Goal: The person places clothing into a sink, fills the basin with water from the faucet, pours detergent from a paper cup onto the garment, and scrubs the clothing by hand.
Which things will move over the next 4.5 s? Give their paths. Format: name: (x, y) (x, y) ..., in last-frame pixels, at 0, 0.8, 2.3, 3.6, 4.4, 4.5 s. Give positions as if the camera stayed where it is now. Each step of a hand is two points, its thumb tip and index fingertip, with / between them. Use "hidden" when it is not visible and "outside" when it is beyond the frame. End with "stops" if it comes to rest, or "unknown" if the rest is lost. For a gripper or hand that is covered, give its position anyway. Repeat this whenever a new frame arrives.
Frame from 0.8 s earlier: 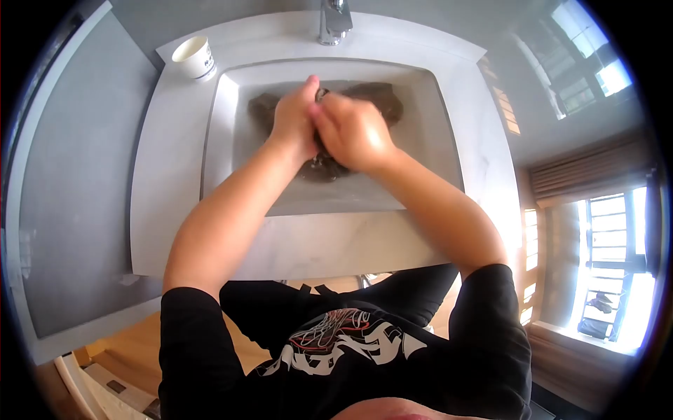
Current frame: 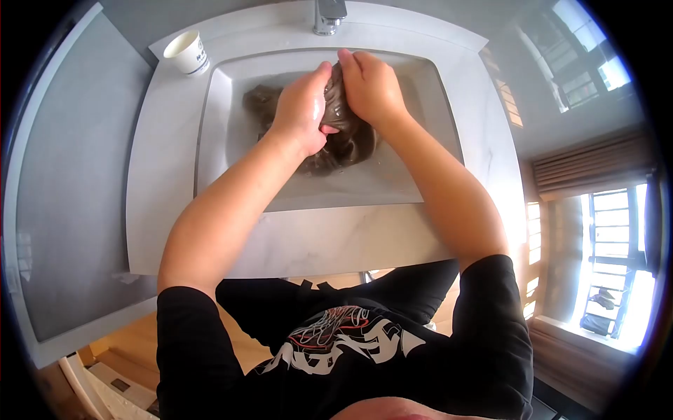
left hand: (323, 65)/(333, 76) (313, 64)/(323, 76) (327, 105)/(330, 81) (320, 71)/(322, 71) (311, 87)/(303, 90) (309, 101)/(300, 91)
right hand: (339, 57)/(348, 75) (317, 90)/(330, 99) (371, 75)/(359, 57) (355, 67)/(356, 66) (342, 92)/(356, 84) (340, 98)/(349, 82)

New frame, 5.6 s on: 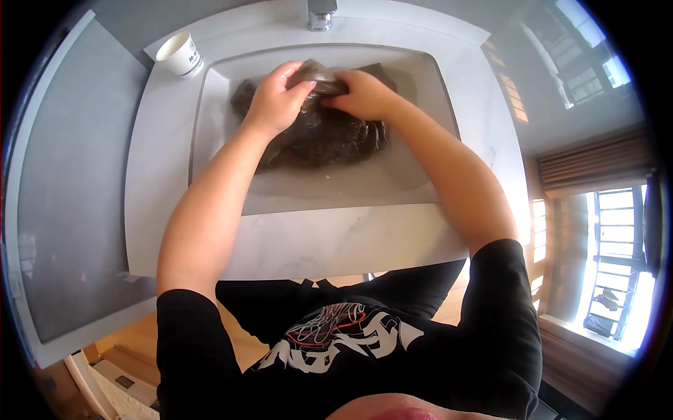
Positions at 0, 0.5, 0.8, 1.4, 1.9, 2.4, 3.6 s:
left hand: (312, 83)/(313, 72) (332, 102)/(323, 78) (309, 129)/(302, 92) (316, 138)/(309, 108) (333, 117)/(333, 98) (316, 119)/(323, 106) (329, 121)/(336, 110)
right hand: (326, 102)/(331, 79) (343, 66)/(336, 40) (338, 139)/(338, 109) (334, 124)/(335, 105) (355, 78)/(343, 86) (342, 144)/(350, 143) (353, 122)/(346, 101)

